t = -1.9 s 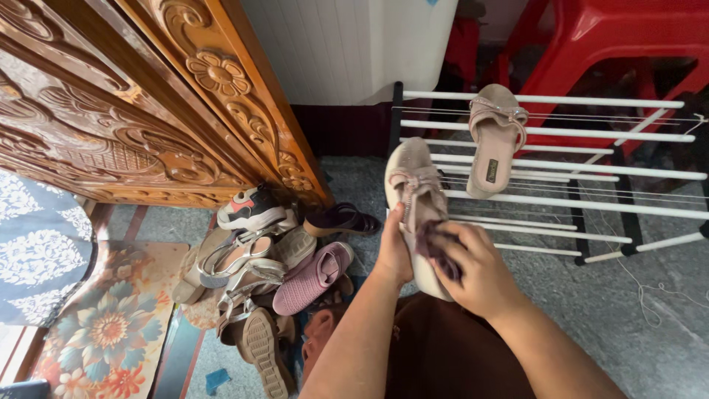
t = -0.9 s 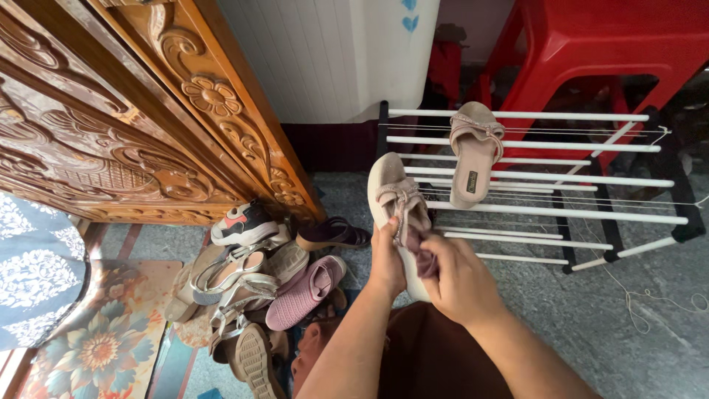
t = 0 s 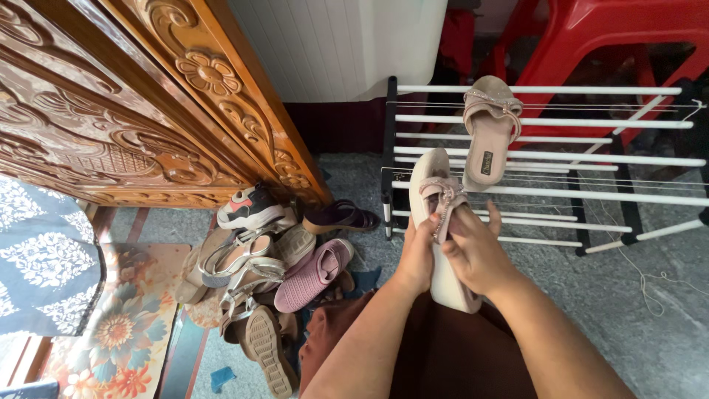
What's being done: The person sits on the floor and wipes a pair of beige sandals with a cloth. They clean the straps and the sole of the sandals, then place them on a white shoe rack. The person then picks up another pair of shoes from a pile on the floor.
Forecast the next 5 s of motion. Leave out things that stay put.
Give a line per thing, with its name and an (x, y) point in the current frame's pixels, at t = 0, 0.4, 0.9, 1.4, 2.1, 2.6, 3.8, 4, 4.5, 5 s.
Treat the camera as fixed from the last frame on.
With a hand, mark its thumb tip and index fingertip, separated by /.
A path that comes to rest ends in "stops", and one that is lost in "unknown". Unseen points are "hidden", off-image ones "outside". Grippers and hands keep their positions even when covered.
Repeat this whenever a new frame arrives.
beige sandal with bow strap: (440, 227) (405, 202) (415, 210) (443, 225) (438, 219) (391, 200) (407, 208) (390, 200) (430, 218) (445, 225)
dark purple cloth: (434, 237) (435, 238) (435, 234) (445, 231) (458, 226) (418, 228) (429, 228) (420, 234) (441, 215) (465, 203)
left hand: (432, 216)/(437, 194) (391, 196)/(415, 184) (405, 199)/(414, 185) (433, 208)/(444, 197) (433, 208)/(428, 190) (377, 193)/(401, 185) (393, 202)/(407, 184) (376, 192)/(382, 176) (405, 198)/(425, 183) (420, 204)/(438, 193)
right hand: (444, 243)/(431, 210) (435, 244)/(444, 232) (436, 254)/(434, 215) (451, 233)/(443, 205) (460, 232)/(461, 200) (433, 258)/(425, 228) (433, 239)/(431, 223) (428, 246)/(428, 229) (444, 234)/(428, 217) (493, 204)/(478, 188)

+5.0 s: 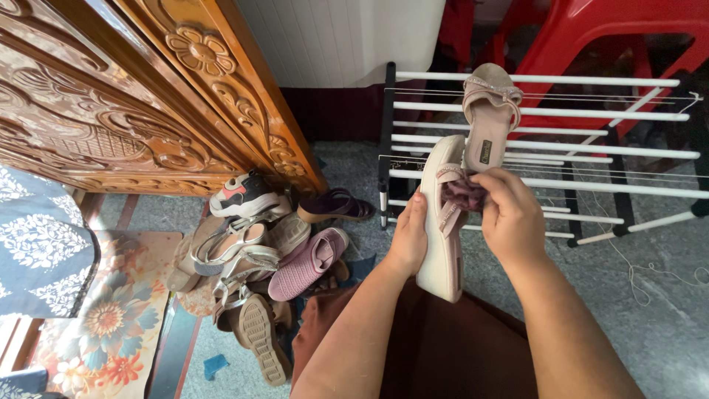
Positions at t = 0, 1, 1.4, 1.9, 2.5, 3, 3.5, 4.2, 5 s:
beige sandal with bow strap: (443, 216) (437, 234) (445, 253) (443, 230) (457, 229) (477, 235) (458, 233) (466, 242) (439, 214)
dark purple cloth: (464, 194) (476, 184) (500, 185) (529, 177) (484, 192) (531, 213) (485, 200) (519, 216) (504, 205)
left hand: (418, 194)/(437, 183) (405, 198)/(440, 205) (437, 211)/(460, 228) (432, 216)/(444, 199) (472, 249)/(438, 193) (473, 268)/(460, 204) (474, 249)/(446, 199) (454, 252)/(451, 201) (438, 211)/(422, 184)
right hand: (492, 195)/(478, 179) (500, 209)/(483, 199) (507, 212)/(489, 195) (537, 194)/(536, 179) (486, 213)/(486, 202) (547, 184)/(536, 180) (479, 219)/(486, 207) (526, 190)/(501, 178) (501, 210)/(522, 196)

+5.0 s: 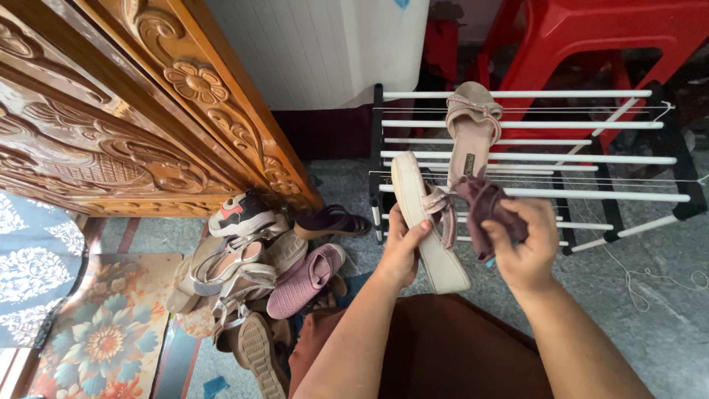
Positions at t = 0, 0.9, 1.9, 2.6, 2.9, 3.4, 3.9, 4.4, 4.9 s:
beige sandal with bow strap: (429, 225) (369, 210) (387, 214) (403, 196) (441, 214) (446, 223) (410, 201) (419, 208) (389, 199)
dark purple cloth: (487, 214) (425, 238) (446, 237) (419, 238) (465, 227) (483, 205) (459, 228) (426, 228) (484, 203)
left hand: (427, 222)/(412, 197) (332, 203)/(365, 184) (342, 203)/(382, 179) (386, 219)/(407, 201) (412, 242)/(434, 221) (425, 243)/(440, 221) (393, 204)/(388, 186) (390, 216)/(391, 184) (388, 224)/(367, 184)
right hand: (485, 218)/(504, 204) (421, 273)/(405, 255) (447, 239)/(441, 222) (425, 267)/(420, 249) (473, 227)/(478, 208) (491, 209)/(487, 181) (463, 229)/(467, 217) (419, 272)/(407, 246) (494, 222)/(477, 217)

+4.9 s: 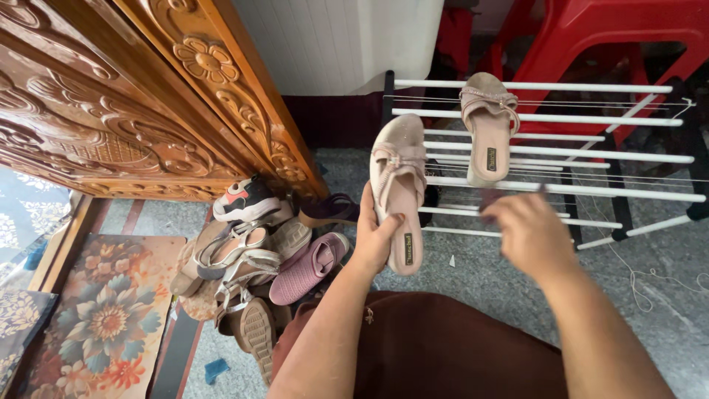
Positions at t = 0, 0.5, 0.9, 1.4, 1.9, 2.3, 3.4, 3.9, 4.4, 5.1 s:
beige sandal with bow strap: (400, 192) (441, 201) (387, 182) (422, 196) (455, 237) (464, 233) (460, 227) (454, 217) (460, 232) (410, 198)
dark purple cloth: (498, 199) (440, 210) (460, 242) (582, 186) (472, 188) (488, 194) (479, 175) (485, 227) (478, 225) (452, 223)
left hand: (399, 218)/(378, 176) (412, 210)/(426, 188) (373, 192)/(371, 171) (416, 216)/(399, 177) (462, 257)/(448, 205) (466, 254)/(444, 207) (461, 246)/(445, 199) (447, 246)/(429, 192) (461, 259)/(448, 206) (404, 222)/(414, 193)
right hand: (508, 219)/(490, 214) (426, 281)/(427, 222) (474, 261)/(466, 263) (595, 200)/(590, 199) (473, 228)/(471, 186) (494, 213)/(496, 201) (477, 211)/(490, 187) (484, 214)/(503, 218) (468, 225)/(490, 188) (463, 229)/(463, 208)

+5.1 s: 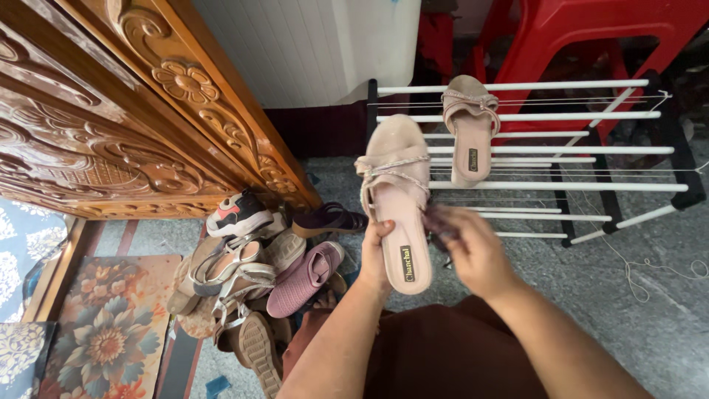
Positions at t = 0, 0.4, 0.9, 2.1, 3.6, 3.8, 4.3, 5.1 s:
beige sandal with bow strap: (398, 203) (444, 228) (396, 205) (433, 202) (386, 201) (373, 196) (413, 167) (428, 134)
dark purple cloth: (440, 226) (482, 190) (453, 209) (411, 233) (445, 219) (442, 230) (448, 229) (447, 196)
left hand: (392, 227)/(402, 198) (429, 238)/(438, 215) (385, 210)/(417, 207) (447, 245)/(422, 204) (389, 224)/(378, 192) (376, 213)/(368, 190) (413, 206)/(395, 180) (419, 220)/(411, 198)
right hand: (450, 232)/(449, 211) (483, 206)/(481, 186) (464, 219)/(458, 204) (434, 241)/(418, 232) (466, 223)/(459, 209) (432, 260)/(441, 221) (419, 237)/(442, 203) (424, 192)/(457, 172)

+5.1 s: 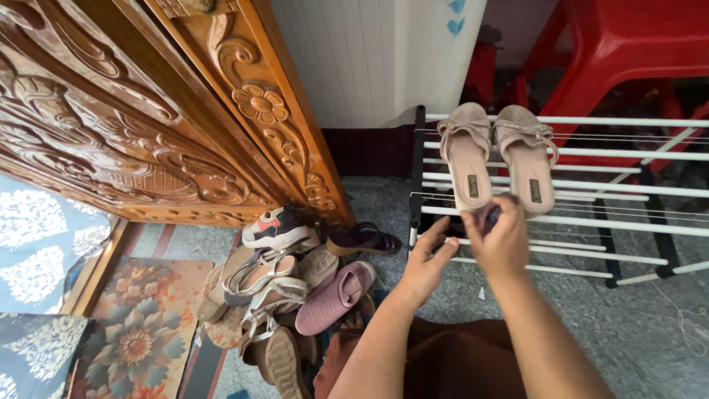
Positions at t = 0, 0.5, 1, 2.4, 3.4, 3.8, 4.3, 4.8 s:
beige sandal with bow strap: (469, 157) (460, 155) (463, 158) (487, 310) (497, 219) (499, 204) (497, 193) (476, 210)
beige sandal with bow strap: (527, 158) (527, 158) (520, 144) (516, 288) (530, 213) (531, 203) (527, 192) (500, 212)
dark purple cloth: (485, 219) (401, 225) (407, 229) (412, 240) (413, 237) (416, 238) (418, 237) (412, 228)
left hand: (455, 242)/(446, 219) (402, 217)/(392, 203) (408, 222)/(396, 208) (418, 237)/(402, 218) (423, 242)/(407, 217) (424, 246)/(410, 217) (427, 245)/(412, 217) (417, 237)/(404, 214)
right hand: (462, 214)/(497, 196) (471, 197)/(489, 183) (478, 153)/(536, 138) (505, 303)/(516, 299) (507, 222)/(527, 222) (506, 215)/(524, 215) (503, 224)/(522, 215) (444, 275)/(446, 276)

